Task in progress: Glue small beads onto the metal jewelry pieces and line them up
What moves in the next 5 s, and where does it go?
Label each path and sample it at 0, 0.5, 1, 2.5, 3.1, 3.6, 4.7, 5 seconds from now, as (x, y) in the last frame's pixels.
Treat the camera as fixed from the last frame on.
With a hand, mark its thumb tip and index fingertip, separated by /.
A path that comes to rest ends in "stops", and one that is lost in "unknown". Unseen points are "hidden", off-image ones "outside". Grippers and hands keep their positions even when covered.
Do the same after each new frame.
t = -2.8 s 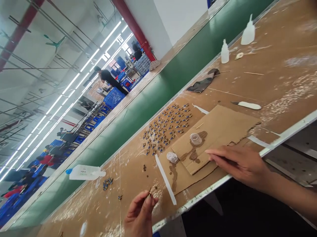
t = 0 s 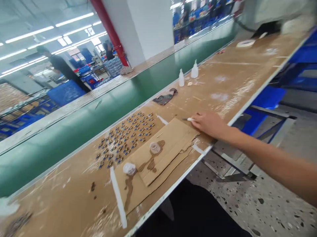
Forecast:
small white-handled knife: (191, 119) (192, 149) outside outside outside outside outside (177, 202)
right hand: (184, 124)/(188, 123) (190, 164)/(184, 164) outside outside outside outside outside (172, 206)/(182, 219)

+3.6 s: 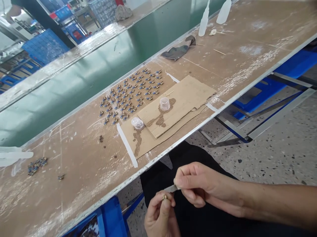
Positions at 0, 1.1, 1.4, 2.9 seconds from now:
small white-handled knife: (177, 186) (177, 201) (190, 144) (215, 77)
small gold and blue metal jewelry piece: (165, 197) (170, 201) (162, 191) (164, 95)
left hand: (168, 201)/(164, 197) (171, 210)/(164, 203) (161, 193)/(159, 192) (166, 93)/(159, 97)
right hand: (176, 183)/(187, 191) (178, 197)/(186, 201) (191, 142)/(198, 154) (214, 74)/(208, 77)

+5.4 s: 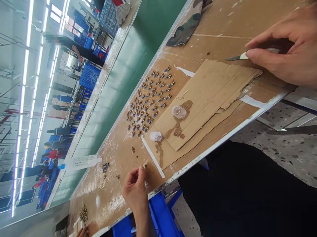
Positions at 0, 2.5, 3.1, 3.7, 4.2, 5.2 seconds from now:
small gold and blue metal jewelry piece: (144, 167) (192, 215) (191, 213) (146, 178) (123, 130) hidden

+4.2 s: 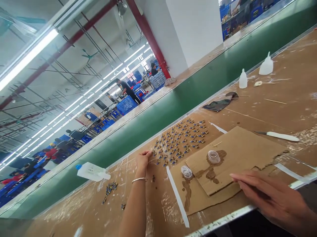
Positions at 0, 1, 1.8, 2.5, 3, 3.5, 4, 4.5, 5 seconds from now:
small gold and blue metal jewelry piece: (105, 200) (105, 200) (105, 200) (105, 200) (106, 200) (112, 201) outside outside outside
left hand: (150, 149)/(148, 148) (157, 189)/(159, 190) (164, 200)/(165, 200) (131, 217)/(132, 214) (108, 200)/(105, 198) (111, 205)/(112, 203) outside/(172, 234) outside outside

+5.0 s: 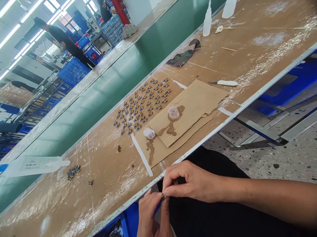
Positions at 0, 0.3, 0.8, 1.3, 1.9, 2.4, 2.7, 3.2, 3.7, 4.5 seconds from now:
small gold and blue metal jewelry piece: (163, 196) (169, 190) (164, 125) (174, 103) (189, 97) (193, 96) (194, 96) (141, 138) (133, 164) (134, 162)
left hand: (165, 199)/(162, 196) (166, 196)/(164, 189) (154, 135)/(151, 133) (165, 109)/(160, 110) (178, 101)/(175, 104) (181, 100)/(178, 105) (182, 99)/(179, 105) (135, 146)/(131, 146) (130, 171)/(127, 171) (131, 169)/(129, 170)
right hand: (165, 195)/(165, 197) (166, 191)/(168, 194) (197, 109)/(194, 114) (201, 103)/(195, 109) (201, 103)/(195, 109) (203, 102)/(197, 109) (204, 101)/(198, 109) (206, 103)/(200, 110) (198, 110)/(197, 114) (196, 112)/(196, 116)

